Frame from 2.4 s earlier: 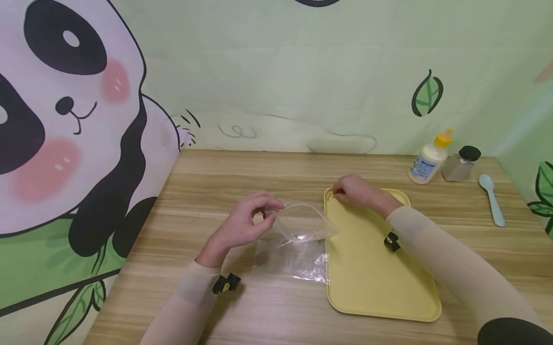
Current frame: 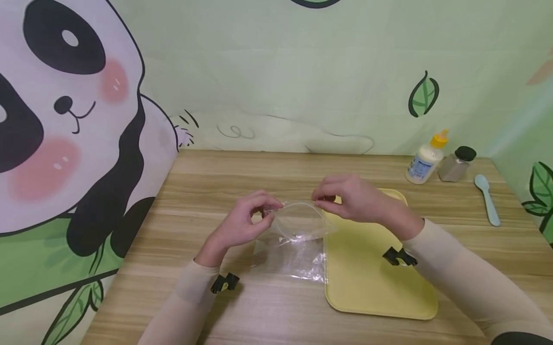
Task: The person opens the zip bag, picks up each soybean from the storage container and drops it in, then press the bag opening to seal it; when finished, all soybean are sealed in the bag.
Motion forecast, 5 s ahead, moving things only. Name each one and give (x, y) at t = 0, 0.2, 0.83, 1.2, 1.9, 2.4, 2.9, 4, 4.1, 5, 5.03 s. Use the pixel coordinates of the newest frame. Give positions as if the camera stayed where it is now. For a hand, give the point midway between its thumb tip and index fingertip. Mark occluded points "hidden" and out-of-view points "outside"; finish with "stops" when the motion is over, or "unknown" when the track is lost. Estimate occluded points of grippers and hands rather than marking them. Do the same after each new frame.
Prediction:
right hand: (310, 203) (309, 206) (308, 207) (311, 201) (317, 190) (322, 189) (323, 193) (324, 196) (324, 196) (326, 192) (326, 192)

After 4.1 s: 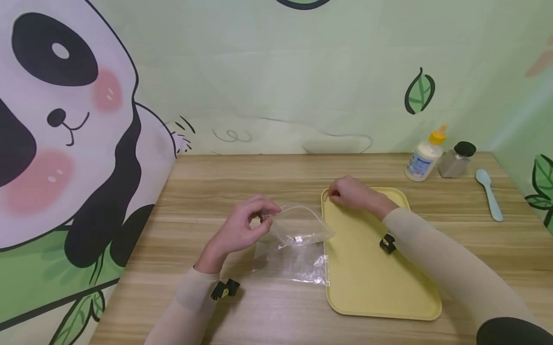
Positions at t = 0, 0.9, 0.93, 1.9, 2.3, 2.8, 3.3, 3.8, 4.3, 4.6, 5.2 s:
small pale soybean: (330, 197) (331, 192) (331, 192) (321, 188) (315, 194) (310, 203) (308, 211) hidden hidden hidden hidden
right hand: (323, 197) (324, 193) (324, 193) (315, 188) (310, 194) (306, 204) (303, 211) (303, 209) (307, 199) (311, 194) (319, 191)

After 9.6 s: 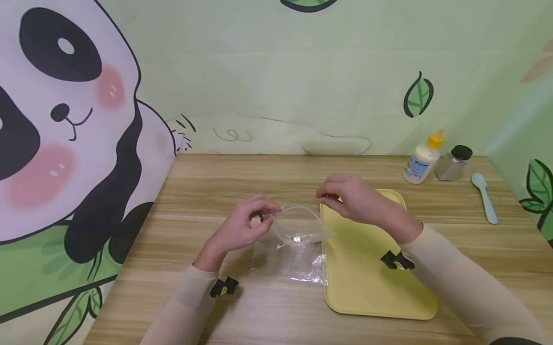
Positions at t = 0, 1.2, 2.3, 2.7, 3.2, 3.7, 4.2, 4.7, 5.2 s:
small pale soybean: (319, 198) (308, 210) hidden hidden hidden hidden hidden hidden hidden
right hand: (312, 198) (304, 211) (312, 194) (315, 190) (318, 189) (319, 192) (318, 195) stops

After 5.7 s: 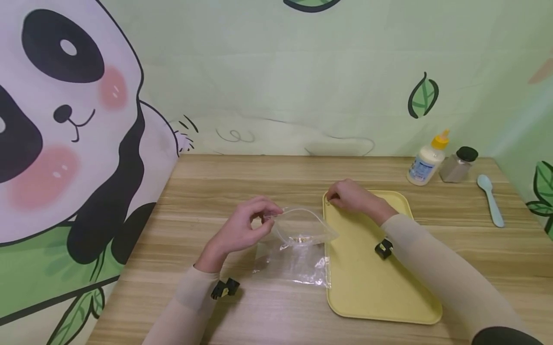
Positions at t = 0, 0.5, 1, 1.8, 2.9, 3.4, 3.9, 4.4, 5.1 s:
small pale soybean: (328, 200) (329, 199) (330, 195) (327, 191) (314, 210) hidden hidden hidden hidden
right hand: (322, 200) (322, 198) (323, 194) (320, 192) (309, 211) (307, 213) (309, 210) (313, 200) (318, 193)

